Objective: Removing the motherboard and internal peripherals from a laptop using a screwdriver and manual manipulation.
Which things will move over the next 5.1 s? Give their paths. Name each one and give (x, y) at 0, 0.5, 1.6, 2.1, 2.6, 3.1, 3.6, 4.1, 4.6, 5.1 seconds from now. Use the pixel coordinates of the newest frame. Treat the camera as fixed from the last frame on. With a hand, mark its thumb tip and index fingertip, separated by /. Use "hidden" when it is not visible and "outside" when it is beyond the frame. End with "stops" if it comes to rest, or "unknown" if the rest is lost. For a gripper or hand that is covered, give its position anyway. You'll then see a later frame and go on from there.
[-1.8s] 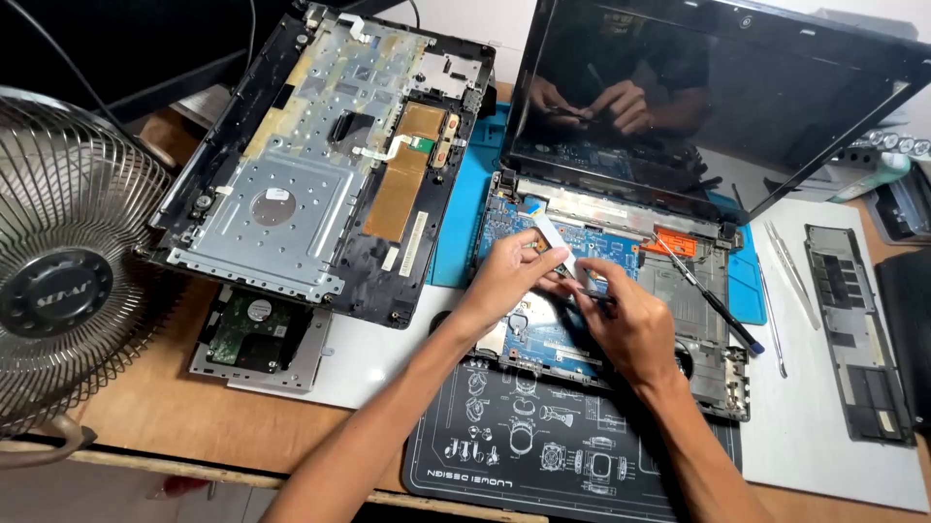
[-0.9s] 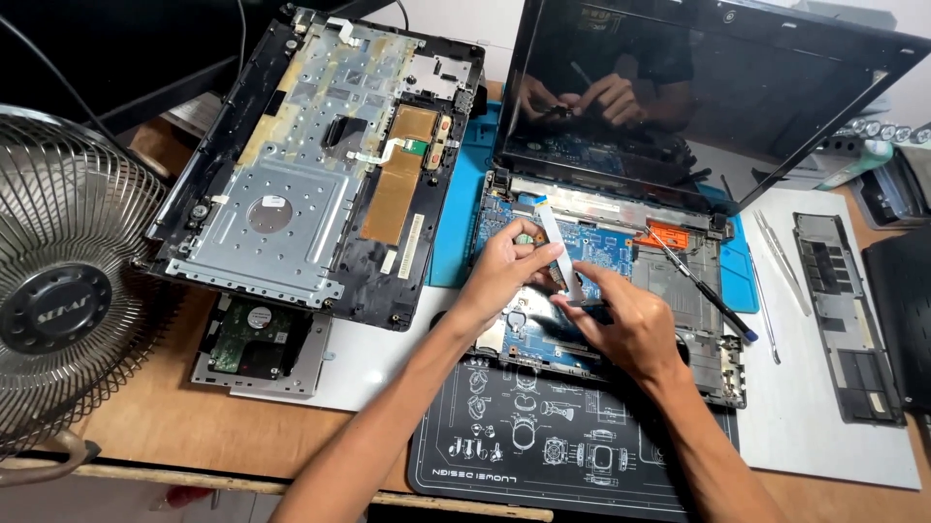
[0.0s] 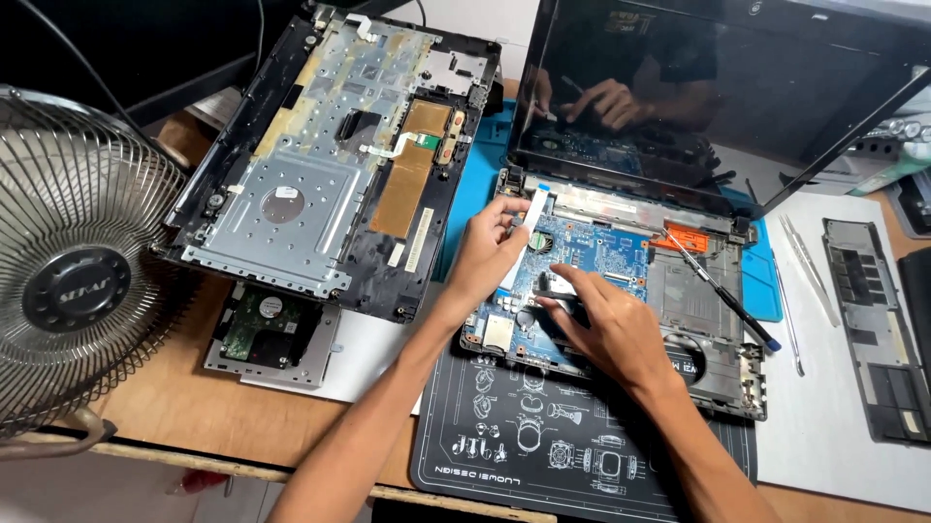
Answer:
white ribbon cable with blue tips: (524, 240) (535, 233) (535, 221) (537, 222) (538, 219) hidden hidden hidden hidden hidden
black pry tool with metal tips: (564, 298) (569, 305) (572, 328) (568, 328) (558, 319) (558, 322) (556, 324) (559, 318) (568, 295) (564, 272)
left hand: (525, 232)/(535, 207) (533, 236)/(547, 214) (534, 228)/(541, 203) (536, 230)/(543, 205) (530, 235)/(544, 210) (446, 214)/(450, 216) (430, 227)/(436, 271) (460, 239)/(450, 194) (476, 244)/(481, 203) (507, 229)/(518, 223)
right hand: (547, 305)/(550, 270) (559, 313)/(556, 279) (547, 320)/(549, 296) (549, 318)/(550, 295) (548, 312)/(544, 291) (552, 319)/(544, 294) (550, 317)/(544, 295) (551, 313)/(547, 292) (550, 299)/(554, 271) (571, 282)/(565, 266)

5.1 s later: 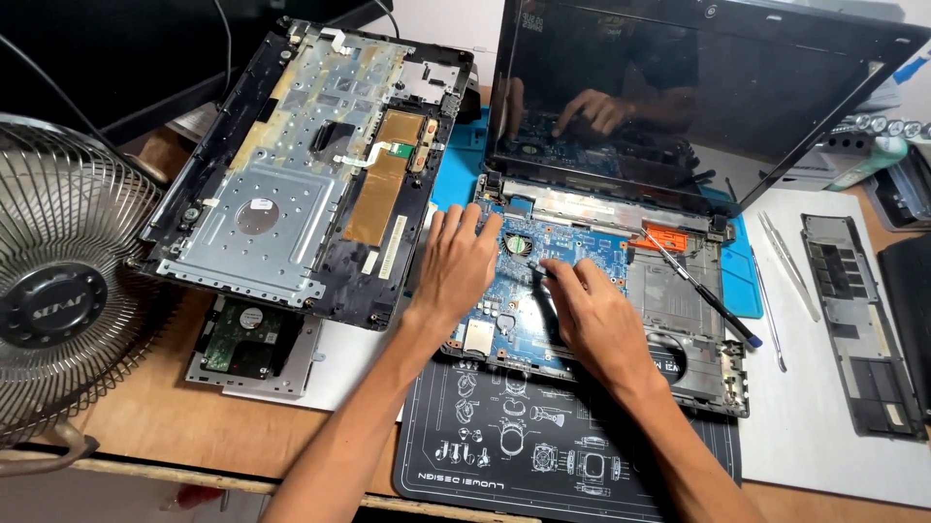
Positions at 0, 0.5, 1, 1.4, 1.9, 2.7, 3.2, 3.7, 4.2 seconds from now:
black pry tool with metal tips: (543, 276) (538, 275) (541, 274) (541, 274) (544, 270) (610, 249) (579, 256) (602, 266) (632, 274)
left hand: (486, 235)/(497, 229) (488, 237)/(496, 231) (488, 237)/(495, 231) (488, 236)/(495, 231) (490, 237)/(496, 232) (448, 226)/(465, 208) (481, 231)/(495, 225) (490, 234)/(499, 228) (495, 232)/(509, 219)
right hand: (549, 286)/(543, 270) (547, 286)/(541, 273) (549, 287)/(543, 273) (548, 287)/(542, 272) (552, 283)/(546, 269) (606, 256)/(607, 248) (579, 268)/(576, 256) (596, 269)/(590, 259) (619, 261)/(628, 265)

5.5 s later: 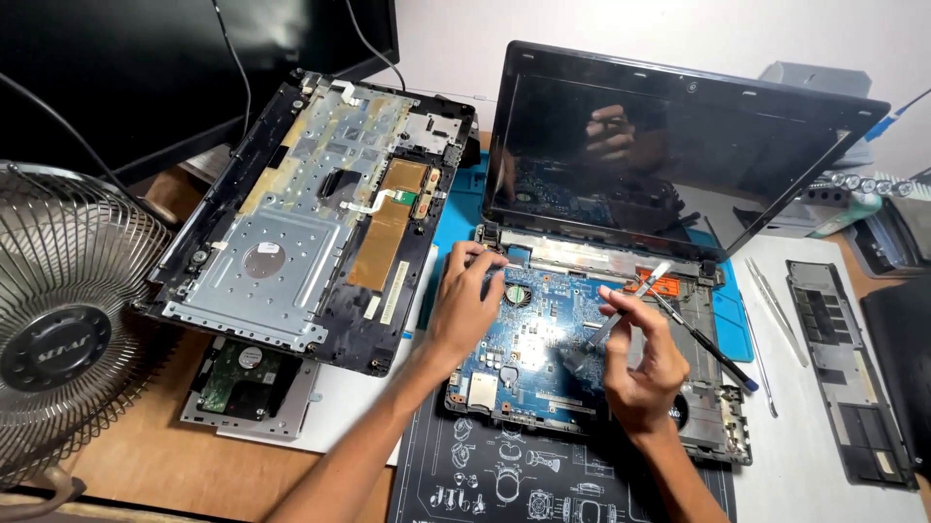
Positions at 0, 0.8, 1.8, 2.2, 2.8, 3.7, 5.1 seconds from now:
black pry tool with metal tips: (628, 299) (575, 301) (554, 304) (555, 304) (554, 307) (551, 305) (547, 297)
left hand: (500, 276)/(504, 266) (495, 255)/(499, 260) (493, 257)/(500, 259) (497, 257)/(499, 263) (498, 257)/(499, 263) (496, 258)/(501, 260) (507, 259)/(507, 257)
right hand: (619, 322)/(614, 300) (548, 287)/(557, 284) (535, 293)/(537, 291) (535, 294)/(537, 294) (535, 298)/(535, 297) (533, 294)/(533, 292) (536, 293)/(530, 285)

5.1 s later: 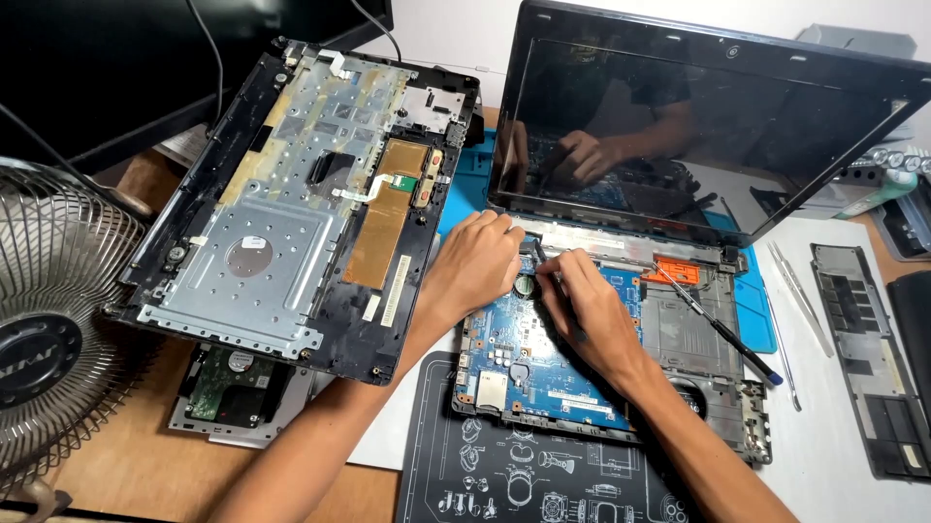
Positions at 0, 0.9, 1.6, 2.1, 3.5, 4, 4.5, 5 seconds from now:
left hand: (514, 247)/(514, 244) (507, 237)/(513, 235) (502, 236)/(514, 232) (502, 236)/(514, 230) (475, 244)/(488, 223) (480, 239)/(491, 226) (480, 238)/(490, 223) (483, 227)/(487, 228)

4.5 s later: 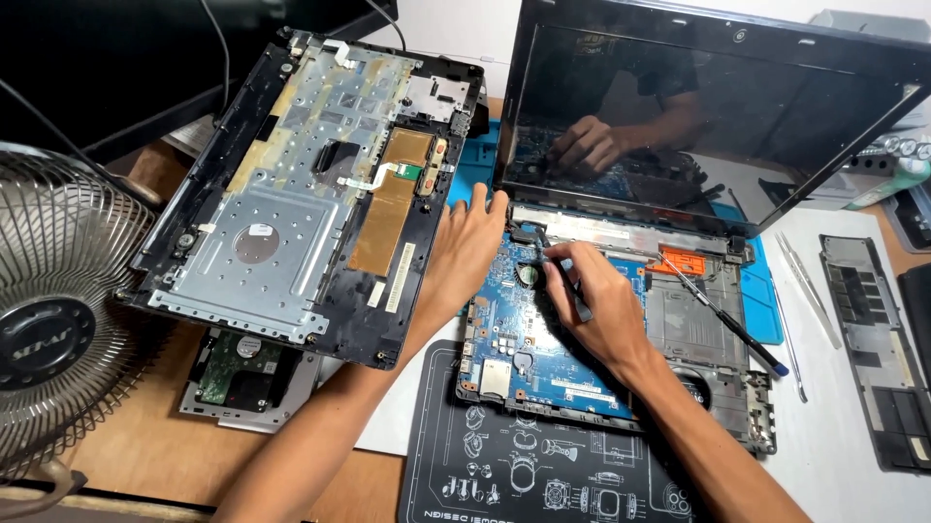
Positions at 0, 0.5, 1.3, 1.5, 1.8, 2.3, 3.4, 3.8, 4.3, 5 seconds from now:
black pry tool with metal tips: (566, 282) (567, 282) (568, 282) (569, 281) (572, 275) (562, 295) (556, 253) (560, 251) stops
left hand: (484, 228)/(495, 213) (488, 217)/(492, 218) (496, 219)/(510, 197) (497, 229)/(516, 192) (489, 221)/(507, 199) (499, 224)/(513, 197) (523, 231)/(531, 205) (516, 217)/(531, 194) (513, 205)/(526, 182) (526, 199)/(537, 193)
right hand: (547, 269)/(544, 257) (550, 269)/(545, 256) (550, 268)/(545, 256) (551, 268)/(546, 255) (558, 264)/(553, 253) (547, 281)/(537, 275) (532, 282)/(536, 277) (530, 278)/(537, 276) (534, 278)/(545, 281) (532, 278)/(543, 283)

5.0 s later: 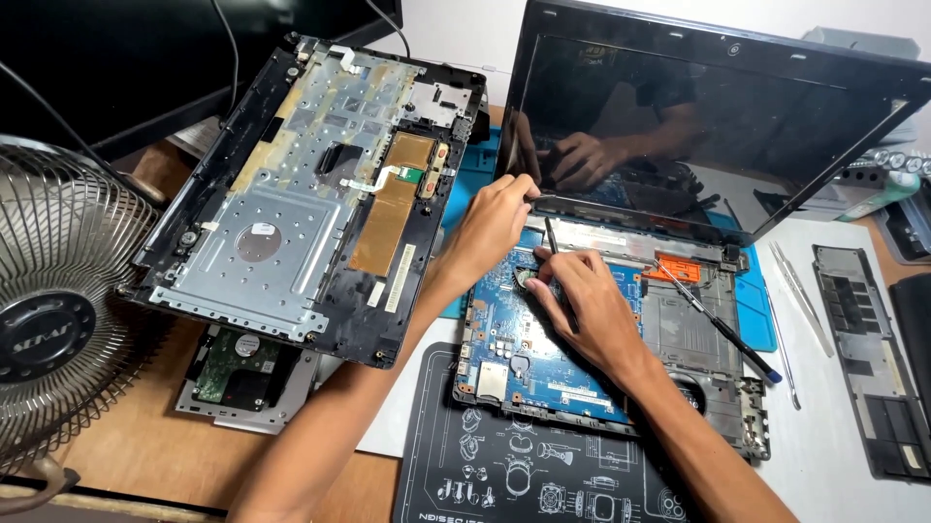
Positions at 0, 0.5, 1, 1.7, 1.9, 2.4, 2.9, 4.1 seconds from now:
black pry tool with metal tips: (554, 250) (553, 251) (566, 259) (582, 271) stops
left hand: (525, 204)/(535, 199) (525, 210)/(539, 204) (523, 214)/(537, 212) (532, 220)/(541, 222) (530, 222)/(543, 219) (528, 210)/(553, 195) (530, 218)/(547, 210) (532, 217)/(541, 219)
right hand: (529, 282)/(541, 288) (529, 283)/(541, 287) (538, 276)/(551, 284) (552, 263)/(561, 277) stops

